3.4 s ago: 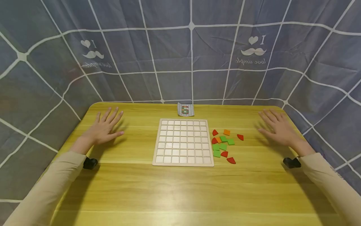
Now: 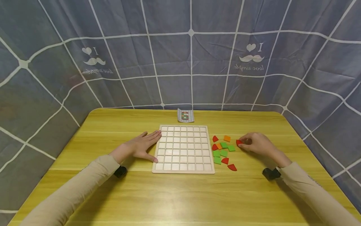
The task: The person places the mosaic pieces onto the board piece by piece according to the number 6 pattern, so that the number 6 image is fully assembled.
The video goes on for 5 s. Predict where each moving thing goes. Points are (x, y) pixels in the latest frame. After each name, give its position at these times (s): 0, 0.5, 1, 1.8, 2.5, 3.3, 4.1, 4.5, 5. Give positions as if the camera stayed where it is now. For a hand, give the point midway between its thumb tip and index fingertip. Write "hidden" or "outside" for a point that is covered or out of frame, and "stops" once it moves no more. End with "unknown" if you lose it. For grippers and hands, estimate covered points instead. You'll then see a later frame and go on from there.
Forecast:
red quarter-circle mosaic piece: (239, 143) (232, 139) (221, 136) (203, 134) (194, 132) (190, 134) stops
right hand: (238, 144) (230, 140) (219, 138) (201, 136) (191, 134) (187, 135) (189, 134) (197, 132) (210, 131)

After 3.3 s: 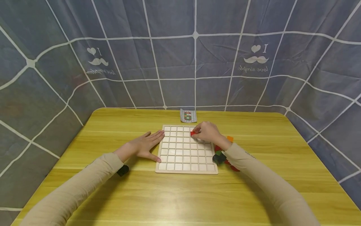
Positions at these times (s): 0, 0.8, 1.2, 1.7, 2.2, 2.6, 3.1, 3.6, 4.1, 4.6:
orange square mosaic piece: (230, 139) (230, 139) (230, 139) (230, 139) (230, 139) (230, 139) (231, 138) (231, 138) (230, 137) (224, 132)
right hand: (190, 135) (193, 134) (201, 131) (213, 131) (225, 134) (230, 138) (231, 139) (230, 140) (230, 138) (223, 133)

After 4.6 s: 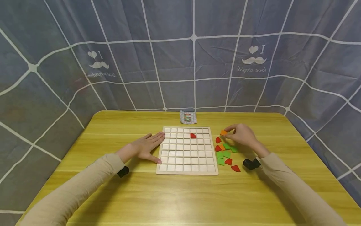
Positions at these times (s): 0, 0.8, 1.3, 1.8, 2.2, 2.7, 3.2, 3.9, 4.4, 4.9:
orange square mosaic piece: (223, 133) (208, 129) (199, 130) (192, 132) (187, 134) stops
right hand: (223, 134) (207, 131) (199, 131) (190, 133) (186, 135) (186, 136) (185, 136) (188, 133) (198, 131) (211, 133)

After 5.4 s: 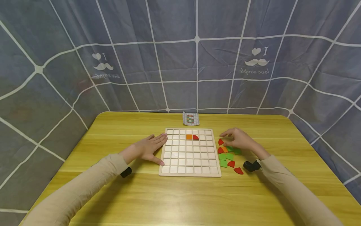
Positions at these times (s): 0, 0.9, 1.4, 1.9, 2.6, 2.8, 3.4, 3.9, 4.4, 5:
red quarter-circle mosaic piece: (221, 142) (220, 142) (221, 141) (222, 141) (217, 137) (213, 134) (201, 132) (191, 131) (185, 134) (182, 136)
right hand: (220, 141) (218, 142) (220, 142) (220, 142) (215, 138) (212, 136) (199, 134) (189, 133) (183, 134) (181, 138)

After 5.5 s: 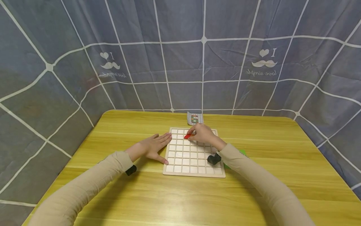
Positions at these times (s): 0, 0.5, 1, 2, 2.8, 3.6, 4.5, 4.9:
right hand: (186, 138) (185, 137) (184, 138) (195, 133) (220, 139) (233, 150) stops

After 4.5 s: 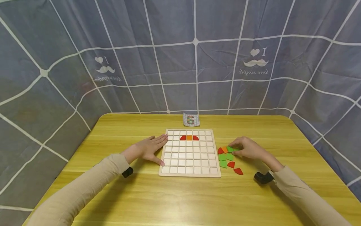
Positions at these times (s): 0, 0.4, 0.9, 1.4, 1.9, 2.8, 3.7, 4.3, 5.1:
green square mosaic piece: (230, 149) (230, 146) (221, 142) (208, 138) (195, 136) (184, 140) (182, 143) stops
right hand: (229, 150) (228, 148) (220, 144) (207, 140) (195, 138) (183, 141) (181, 144) (181, 144) (196, 139)

